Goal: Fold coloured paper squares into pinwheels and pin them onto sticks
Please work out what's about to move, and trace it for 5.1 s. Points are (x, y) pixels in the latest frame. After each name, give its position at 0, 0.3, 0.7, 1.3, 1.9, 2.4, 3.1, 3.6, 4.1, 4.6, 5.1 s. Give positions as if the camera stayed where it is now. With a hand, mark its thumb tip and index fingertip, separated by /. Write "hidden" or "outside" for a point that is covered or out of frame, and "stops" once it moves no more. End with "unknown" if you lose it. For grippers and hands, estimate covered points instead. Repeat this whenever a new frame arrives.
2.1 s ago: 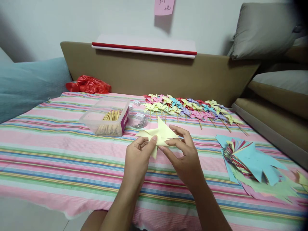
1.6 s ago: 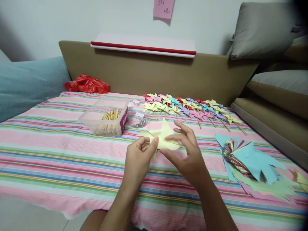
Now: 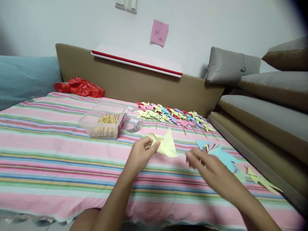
yellow paper pinwheel: (163, 144) (152, 148) (153, 159) (162, 146) (153, 144) (151, 144) (155, 144) (158, 144) (158, 144) (168, 146) (150, 137)
left hand: (162, 142)/(156, 150) (151, 148)/(147, 153) (150, 156)/(146, 164) (161, 150)/(156, 148) (155, 143)/(152, 144) (154, 142)/(151, 144) (158, 146)/(155, 149) (159, 146)/(157, 149) (159, 147)/(157, 152) (167, 145)/(165, 151) (148, 135)/(150, 143)

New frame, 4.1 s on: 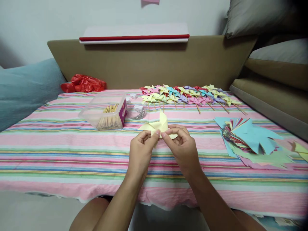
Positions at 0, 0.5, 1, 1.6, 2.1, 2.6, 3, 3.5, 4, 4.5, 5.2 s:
yellow paper pinwheel: (160, 128) (170, 128) (146, 120) (130, 118) (129, 119) (133, 120) (135, 119) (136, 119) (134, 118) (141, 118) (146, 116)
left hand: (161, 130)/(160, 136) (168, 127)/(168, 134) (142, 118)/(147, 128) (125, 116)/(133, 127) (124, 118)/(133, 125) (128, 119)/(136, 126) (131, 119)/(138, 124) (132, 118)/(138, 125) (131, 117)/(137, 126) (138, 118)/(143, 126) (144, 118)/(147, 126)
right hand: (163, 133)/(165, 134) (174, 125)/(175, 127) (135, 107)/(135, 106) (135, 115)/(134, 115) (135, 119)/(135, 119) (131, 115)/(133, 113) (134, 116)/(135, 114) (137, 115)/(138, 113) unknown

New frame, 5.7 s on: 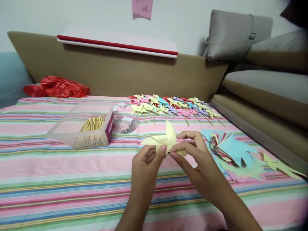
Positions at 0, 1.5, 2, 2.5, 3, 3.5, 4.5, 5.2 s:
yellow paper pinwheel: (166, 141) (178, 145) (179, 146) (180, 144) (176, 145) stops
small metal pin: (168, 154) (176, 151) (176, 152) (177, 151) hidden hidden hidden hidden
left hand: (167, 146)/(166, 152) (175, 151)/(174, 159) (176, 151)/(172, 165) (179, 154)/(177, 159) (174, 150)/(174, 147) (173, 150)/(173, 148) (169, 149)/(168, 147) (168, 149)/(165, 152)
right hand: (174, 153)/(170, 155) (182, 151)/(177, 155) (184, 152)/(179, 156) (182, 150)/(180, 157) (176, 150)/(183, 137) (175, 148)/(172, 146) (171, 148)/(169, 147) (171, 147)/(170, 149)

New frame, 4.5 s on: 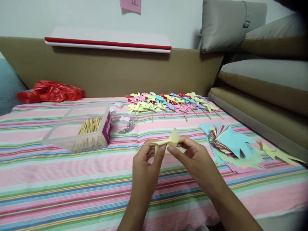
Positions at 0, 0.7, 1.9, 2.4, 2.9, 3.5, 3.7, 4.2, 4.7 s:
yellow paper pinwheel: (169, 141) (172, 143) (169, 137) (168, 137) (180, 130) (214, 153) (222, 163) (232, 173) (227, 175)
wooden stick: hidden hidden hidden hidden (113, 120) (178, 139) (183, 154) (196, 162) (196, 167)
left hand: (165, 146)/(166, 144) (165, 147)/(163, 150) (84, 118)/(83, 117) (92, 128)/(89, 127) (114, 114)/(114, 119) (176, 149)/(173, 151) (180, 156)/(178, 158) (190, 168)/(187, 169) (191, 170)/(189, 172)
right hand: (168, 145)/(166, 144) (168, 144)/(168, 146) (169, 138)/(165, 133) (168, 138)/(164, 135) (179, 132)/(171, 131) (206, 142)/(198, 142) (211, 151)/(204, 153) (212, 159)/(209, 158) (206, 153)/(206, 158)

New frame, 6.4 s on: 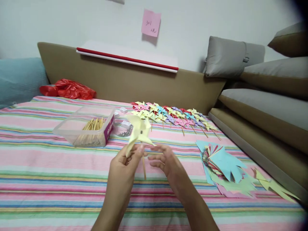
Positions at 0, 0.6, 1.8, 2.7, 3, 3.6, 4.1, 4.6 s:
yellow paper pinwheel: (141, 132) (141, 124) (157, 116) stops
wooden stick: (143, 160) (148, 148) (159, 125) stops
light blue paper square: (228, 164) (228, 164) (228, 164) (234, 158) (242, 161) (249, 151) (166, 168) (155, 156)
left hand: (146, 147)/(144, 148) (144, 145)/(141, 144) (133, 152)/(130, 171) (162, 160)/(156, 175) (181, 183)/(174, 195) (181, 180)/(178, 174) (167, 165)/(165, 159) (153, 156)/(151, 148)
right hand: (166, 152)/(155, 148) (152, 155)/(148, 167) (169, 136)/(170, 142) (226, 163)/(220, 162) (242, 161)/(238, 159) (259, 153)/(256, 151) (177, 158)/(173, 153) (162, 173)/(161, 173)

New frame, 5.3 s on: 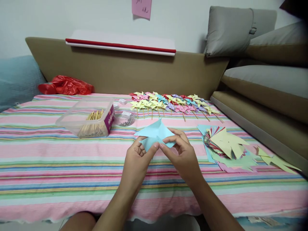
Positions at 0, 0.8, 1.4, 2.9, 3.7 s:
light blue paper square: (157, 135) (158, 137) (158, 138) (169, 140) (140, 140)
left hand: (161, 142)/(156, 137) (159, 142)/(155, 139) (159, 143)/(153, 140) (169, 152)/(167, 145) (150, 136)/(150, 140)
right hand: (161, 145)/(163, 144) (163, 145)/(164, 148) (164, 145)/(165, 147) (170, 139)/(167, 139) (168, 140)/(172, 131)

